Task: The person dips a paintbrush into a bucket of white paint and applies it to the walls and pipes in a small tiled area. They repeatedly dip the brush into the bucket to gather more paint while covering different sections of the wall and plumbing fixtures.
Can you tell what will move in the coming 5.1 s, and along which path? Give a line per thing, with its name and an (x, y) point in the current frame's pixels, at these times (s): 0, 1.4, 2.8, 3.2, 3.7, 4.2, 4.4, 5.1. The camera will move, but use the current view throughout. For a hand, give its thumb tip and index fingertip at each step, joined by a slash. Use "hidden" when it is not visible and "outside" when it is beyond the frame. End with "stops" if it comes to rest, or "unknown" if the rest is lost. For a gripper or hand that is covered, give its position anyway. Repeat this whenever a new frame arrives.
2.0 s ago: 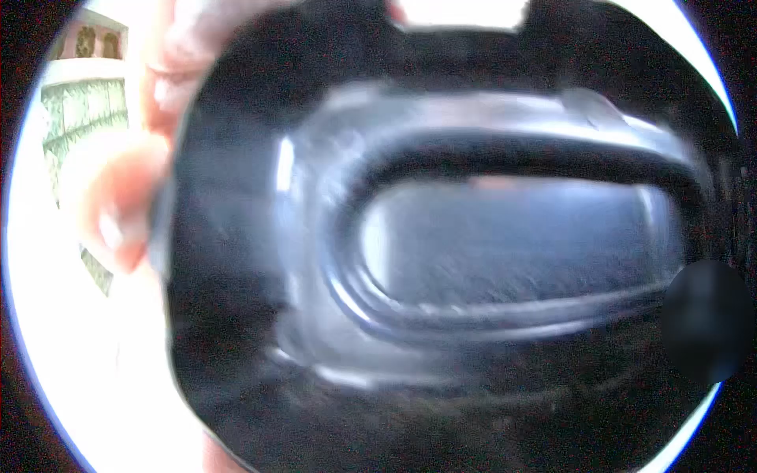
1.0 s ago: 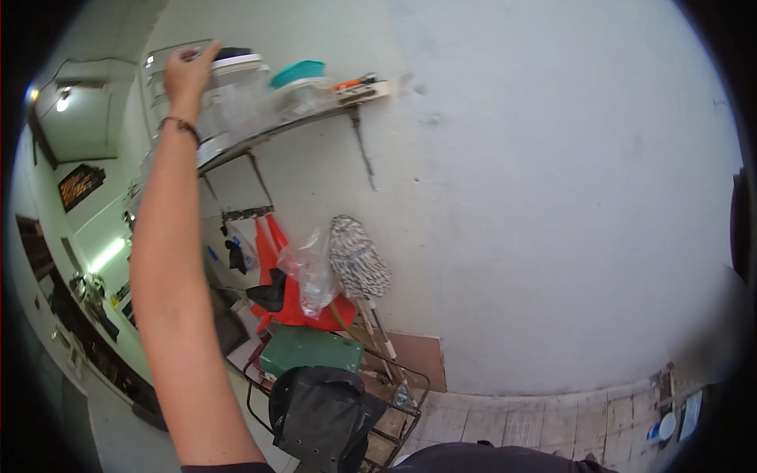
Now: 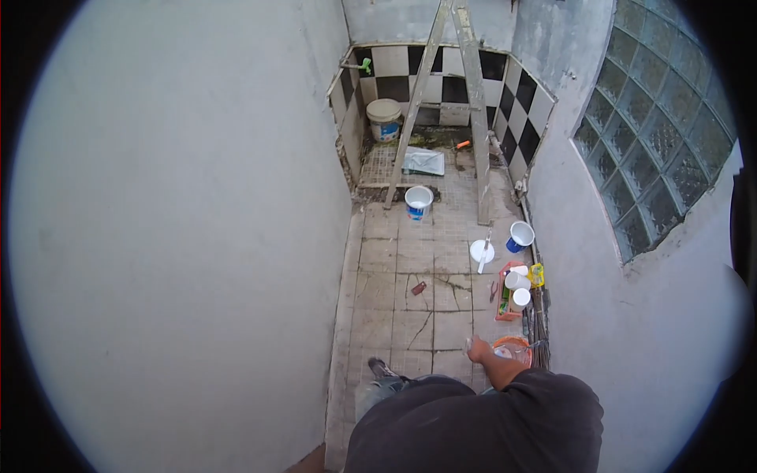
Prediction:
paintbrush with red-tipped handle: (468, 345) hidden (433, 215) (420, 173) (430, 120) (483, 70) (485, 69) (507, 61)
small white paint bucket with blue label: (418, 201) (418, 201) (413, 202) (404, 161) (406, 149) (370, 167) (365, 172) (361, 160)
paint-spattered metal stepladder: (444, 101) (444, 101) (444, 101) (444, 101) (444, 101) (454, 86) (455, 84) (478, 97)

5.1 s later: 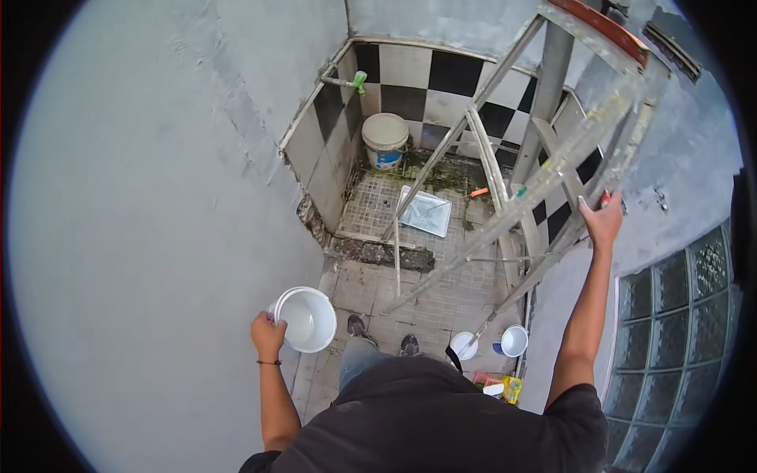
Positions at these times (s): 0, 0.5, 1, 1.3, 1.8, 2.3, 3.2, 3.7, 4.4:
paintbrush with red-tipped handle: (604, 201) (606, 246) (607, 335) (477, 157) (383, 56) (390, 31) (380, 23) outside outside
small white paint bucket with blue label: (304, 319) (326, 272) (330, 183) (335, 131) (342, 53) (384, 22) outside (360, 0) outside
left hand: (281, 323)/(273, 321) (298, 274)/(292, 273) (320, 206)/(313, 204) (328, 160)/(322, 160) (324, 83)/(318, 78) (365, 37)/(361, 34) (372, 26)/(367, 25) (354, 28)/(349, 29) (364, 27)/(357, 28)
right hand: (581, 197)/(607, 190) (589, 238)/(615, 225) (654, 300)/(656, 303) (497, 138)/(511, 154) (391, 55)/(395, 52) (392, 36)/(392, 32) (383, 26)/(381, 23) outside outside

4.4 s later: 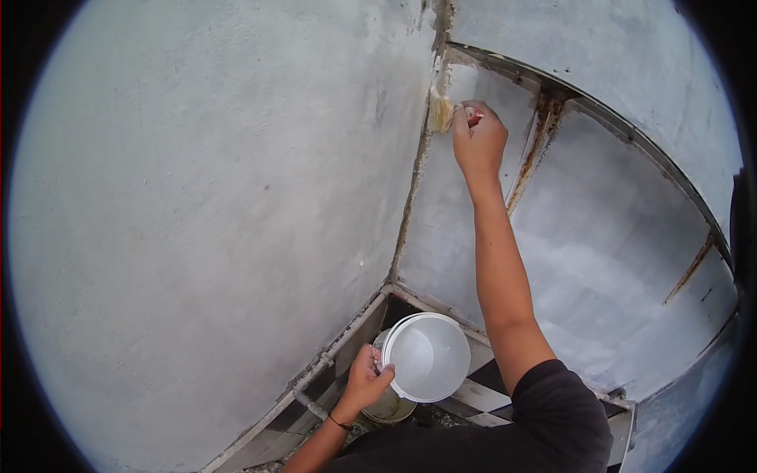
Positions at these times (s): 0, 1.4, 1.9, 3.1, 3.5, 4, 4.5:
paintbrush with red-tipped handle: (452, 115) (447, 117) (425, 267) (424, 348) (470, 193) (438, 182) (454, 108)
small white paint bucket with blue label: (425, 357) (400, 369) (394, 359) (399, 361) stops
left hand: (392, 365)/(380, 360) (370, 378)/(357, 372) (364, 370)/(352, 366) (367, 373)/(356, 369) (372, 372)/(361, 369) stops
right hand: (463, 106)/(466, 104) (444, 159)/(442, 149) (439, 282)/(435, 273) (436, 350)/(432, 344) (494, 199)/(493, 195) (448, 183)/(451, 179) (466, 117)/(468, 113)

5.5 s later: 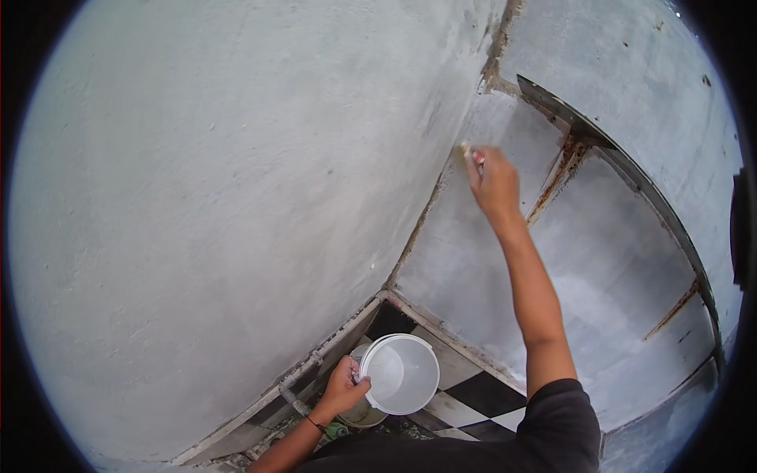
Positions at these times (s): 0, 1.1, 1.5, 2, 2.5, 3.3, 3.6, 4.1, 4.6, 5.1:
paintbrush with red-tipped handle: (471, 155) (476, 124) (444, 223) (455, 229) (525, 123) (434, 359) (393, 359) (393, 378) (406, 362) (415, 362)
left hand: (369, 377)/(357, 371) (364, 380)/(353, 375) (364, 380)/(353, 373) (377, 378)/(368, 375) (383, 385)/(375, 382) (373, 378)/(367, 374) (379, 380)/(373, 375) (374, 383)/(368, 377) stops
right hand: (470, 157)/(474, 150) (466, 157)/(465, 149) (449, 240)/(447, 230) (464, 238)/(468, 231) (524, 140)/(527, 135) (446, 361)/(440, 355) (398, 374)/(392, 367) (401, 380)/(396, 376) (419, 357)/(413, 355) (432, 354)/(426, 354)

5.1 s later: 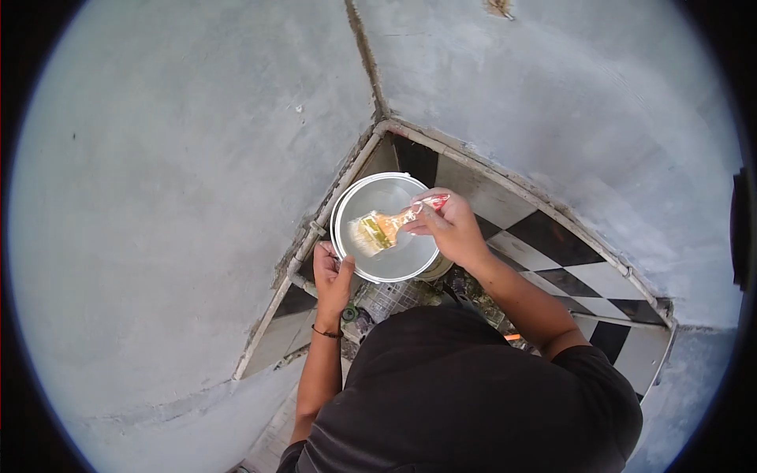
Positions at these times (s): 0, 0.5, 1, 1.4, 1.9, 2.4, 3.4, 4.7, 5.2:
paintbrush with red-tipped handle: (393, 222) (384, 242) (393, 240) (428, 136) outside (383, 88) (319, 55) (323, 36) (361, 110)
small white paint bucket with blue label: (386, 227) (398, 238) (400, 233) (383, 231) (383, 235) (382, 237) (365, 239) (370, 249) (365, 252)
left hand: (351, 253)/(341, 249) (362, 260)/(349, 253) (368, 251)/(355, 250) (351, 254)/(341, 255) (350, 257)/(341, 257) (351, 257)/(340, 258) (342, 259)/(330, 257) (348, 269)/(336, 266) (342, 273)/(329, 271)
right hand: (415, 207)/(412, 205) (383, 233)/(385, 231) (398, 220)/(402, 221) (468, 124)/(459, 119) (384, 13)/outside (389, 95)/(389, 87) (327, 57)/(328, 51) (330, 47)/(329, 39) (358, 130)/(357, 125)

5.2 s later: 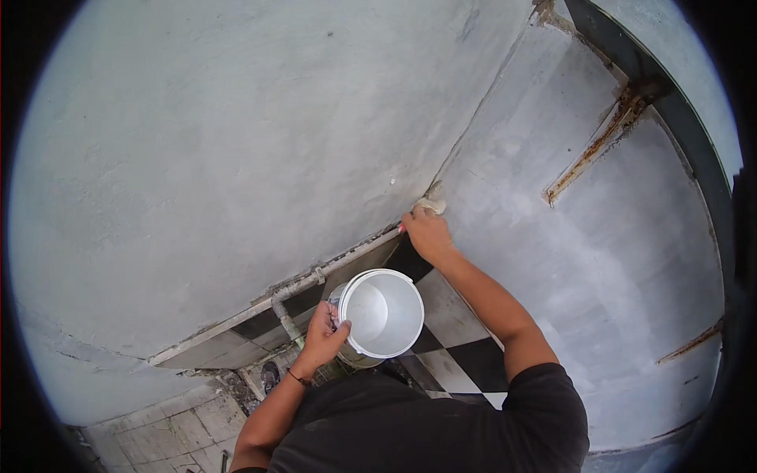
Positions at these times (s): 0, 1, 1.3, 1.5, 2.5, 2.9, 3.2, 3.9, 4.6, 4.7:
paintbrush with red-tipped handle: (423, 209) (388, 290) (384, 291) (375, 309) (484, 180) (490, 155) (559, 80) (468, 223) (381, 296) (381, 302)
small white paint bucket with blue label: (380, 313) (397, 302) (396, 306) (397, 309) (390, 296) (391, 303) stops
left hand: (349, 322)/(339, 316) (366, 309)/(357, 304) (364, 312)/(356, 307) (367, 310)/(359, 305) (358, 302)/(351, 299) (358, 307)/(350, 305) (356, 310)/(349, 307) (361, 312)/(353, 309) (371, 311)/(361, 306) (370, 312)/(360, 307)
right hand: (412, 222)/(413, 218) (391, 298)/(385, 288) (385, 302)/(377, 294) (382, 312)/(375, 305) (486, 193)/(489, 188) (503, 153)/(496, 160) (572, 79)/(564, 79) (474, 229)/(472, 227) (380, 303)/(382, 301) (380, 308)/(384, 306)

